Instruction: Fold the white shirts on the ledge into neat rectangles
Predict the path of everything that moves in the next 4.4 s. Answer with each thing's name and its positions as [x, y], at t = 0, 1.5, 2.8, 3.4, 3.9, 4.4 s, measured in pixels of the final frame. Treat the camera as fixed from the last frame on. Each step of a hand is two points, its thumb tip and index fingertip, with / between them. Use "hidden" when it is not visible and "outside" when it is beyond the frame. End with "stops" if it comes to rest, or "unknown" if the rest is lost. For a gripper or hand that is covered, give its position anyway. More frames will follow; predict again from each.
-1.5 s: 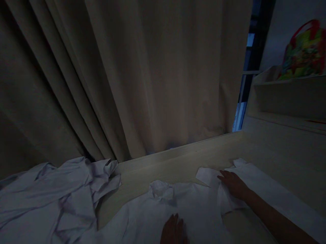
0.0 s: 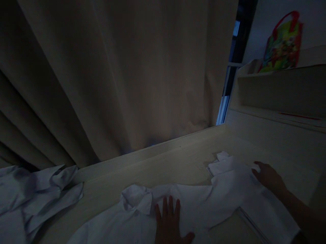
white collared shirt: [145, 225] [141, 241] [137, 239] [141, 234] [139, 237] [139, 237]
left hand: [194, 237]/[179, 201] [127, 216]/[127, 214] [114, 218]/[116, 221] [122, 195]/[121, 194] [128, 209]/[130, 197] [130, 211]/[126, 195]
right hand: [252, 169]/[251, 163] [214, 166]/[214, 163] [148, 186]/[149, 189] [146, 185]/[147, 180] [141, 198]/[140, 191] [141, 197]/[143, 183]

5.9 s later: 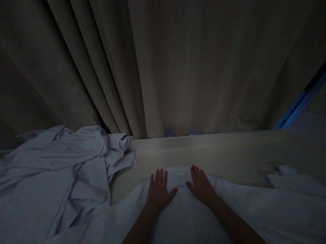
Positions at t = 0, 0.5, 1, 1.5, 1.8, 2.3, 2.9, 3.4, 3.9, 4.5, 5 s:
left hand: [175, 189]/[166, 172] [185, 191]/[178, 175] [158, 192]/[154, 178] [148, 201]/[138, 188] [156, 194]/[151, 181] [176, 185]/[168, 171] [176, 181]/[168, 168] [179, 179]/[177, 170] [182, 180]/[182, 179] [181, 178]/[180, 180] [179, 188]/[183, 179]
right hand: [188, 182]/[192, 168] [213, 187]/[217, 174] [201, 181]/[206, 169] [190, 184]/[197, 171] [190, 183]/[195, 169] [188, 184]/[190, 170] [186, 180]/[190, 166] [185, 176]/[186, 167] [190, 176]/[189, 170] [187, 183]/[185, 180] [188, 184]/[184, 180]

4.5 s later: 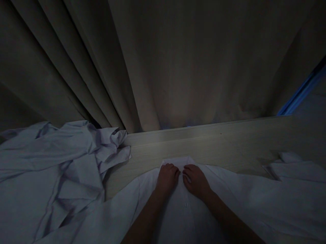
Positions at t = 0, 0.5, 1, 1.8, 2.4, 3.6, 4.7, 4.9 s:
white collared shirt: [186, 207] [186, 208] [186, 208] [185, 203] [185, 202] [181, 203] [185, 203] [185, 203]
left hand: [178, 172]/[178, 174] [177, 181]/[180, 173] [177, 183]/[180, 173] [175, 171]/[176, 167] [185, 168]/[181, 174] [163, 162]/[164, 164] [177, 173]/[168, 162] [177, 171]/[168, 162]
right hand: [185, 176]/[183, 174] [185, 177]/[182, 174] [186, 173]/[186, 162] [194, 160]/[188, 155] [189, 152]/[187, 155] [174, 173]/[175, 173] [180, 167]/[184, 157] [179, 169]/[184, 157]

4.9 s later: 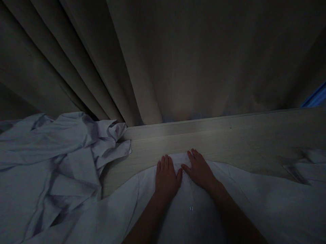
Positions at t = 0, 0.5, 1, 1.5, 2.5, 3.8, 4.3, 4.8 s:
white collared shirt: [190, 205] [190, 206] [191, 206] [191, 206] [188, 203] outside [189, 189] [188, 192]
left hand: [181, 169]/[170, 158] [181, 169]/[170, 157] [180, 168]/[170, 157] [180, 167]/[168, 156] [177, 172]/[168, 158] outside [187, 169]/[184, 170] [185, 171]/[184, 174]
right hand: [183, 166]/[189, 152] [184, 167]/[189, 153] [187, 165]/[189, 153] [185, 165]/[190, 151] [185, 166]/[193, 152] [257, 217]/[240, 198] [198, 153]/[190, 152] [193, 149]/[192, 151]

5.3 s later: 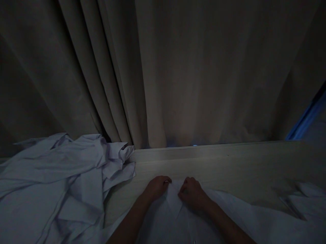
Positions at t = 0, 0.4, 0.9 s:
right hand: [182, 192]/[181, 193] [182, 196]/[183, 196] [196, 175]/[198, 175]

